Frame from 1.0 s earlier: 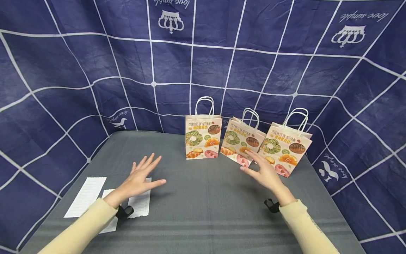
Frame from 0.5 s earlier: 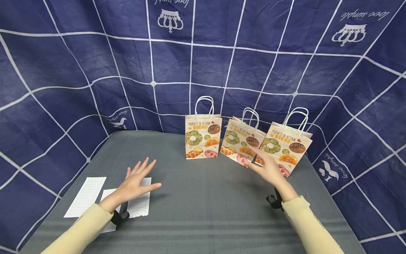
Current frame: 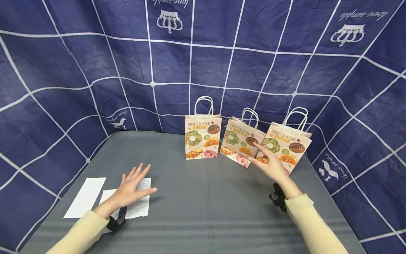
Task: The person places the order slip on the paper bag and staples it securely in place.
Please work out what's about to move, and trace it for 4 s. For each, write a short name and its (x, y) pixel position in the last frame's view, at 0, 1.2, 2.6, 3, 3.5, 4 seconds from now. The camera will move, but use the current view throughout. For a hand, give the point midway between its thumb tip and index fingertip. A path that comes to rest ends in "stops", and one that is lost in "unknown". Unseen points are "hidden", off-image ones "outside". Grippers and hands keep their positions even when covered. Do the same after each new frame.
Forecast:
white paper order slip: (139, 198) (139, 198) (139, 197) (141, 199) (145, 205) (146, 203)
left hand: (148, 179) (141, 187) (138, 189) (133, 187) stops
right hand: (251, 152) (263, 142) stops

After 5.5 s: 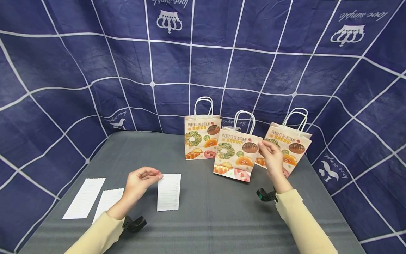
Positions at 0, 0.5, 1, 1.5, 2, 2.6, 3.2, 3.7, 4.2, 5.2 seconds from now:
white paper order slip: (169, 192) (176, 185) (181, 182) (187, 182) (191, 181) (194, 181) (197, 180) (200, 178) (202, 180) (203, 182)
bread-print paper bag: (237, 155) (232, 158) (227, 160) (222, 164) (217, 168) (212, 173) (210, 177) (207, 179) (206, 181) (204, 184)
left hand: (156, 176) (162, 172) (167, 170) (171, 169) (175, 170) (179, 171) (182, 164) (183, 162) (185, 161) (187, 164)
right hand: (260, 143) (255, 145) (250, 147) (244, 151) (240, 155) (235, 158) (234, 162) (231, 163) (229, 164) (226, 169)

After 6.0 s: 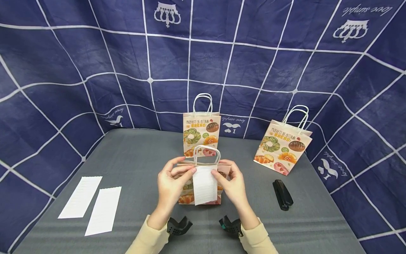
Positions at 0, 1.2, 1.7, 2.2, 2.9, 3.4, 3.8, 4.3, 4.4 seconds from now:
left hand: (187, 165) (166, 156) (179, 158) (189, 168) (192, 170) stops
right hand: (215, 168) (214, 170) (214, 170) (214, 171) (214, 172) (214, 172) (218, 174) (231, 173) (233, 172)

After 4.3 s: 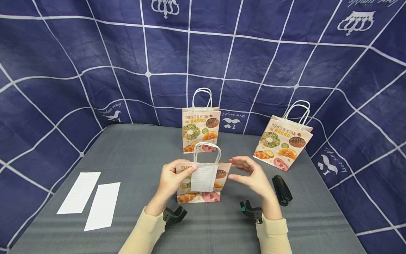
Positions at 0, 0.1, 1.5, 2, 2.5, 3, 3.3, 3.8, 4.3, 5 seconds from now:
black stapler: (282, 190) (282, 190) (282, 190) (282, 190) (282, 190) (282, 190) (282, 190) (282, 191) (282, 191) (276, 179)
right hand: (230, 170) (232, 169) (263, 164) (268, 164) (274, 165) (280, 171) (279, 175) (280, 181) (279, 183) (276, 170)

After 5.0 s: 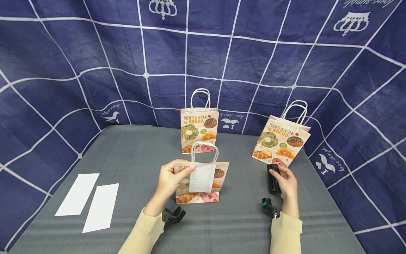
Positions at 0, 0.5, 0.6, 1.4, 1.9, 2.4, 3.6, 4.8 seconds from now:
black stapler: (274, 179) (267, 172) (267, 172) (253, 168) (247, 168) (243, 169) (218, 160) (206, 156)
right hand: (274, 169) (265, 162) (265, 162) (251, 158) (245, 159) (239, 158) (211, 153) (198, 150)

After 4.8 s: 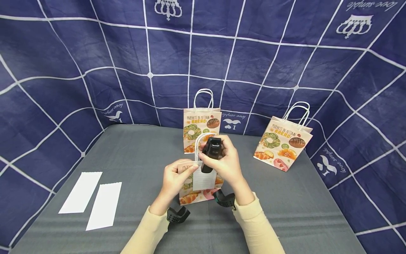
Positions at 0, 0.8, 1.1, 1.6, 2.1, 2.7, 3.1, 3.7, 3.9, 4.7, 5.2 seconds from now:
left hand: (193, 166) (194, 167) (194, 166) (194, 167) (199, 169) stops
right hand: (202, 149) (201, 148) (200, 147) (199, 148) (199, 149) (200, 151) (203, 148) (216, 151) (219, 154) (217, 161) (209, 171)

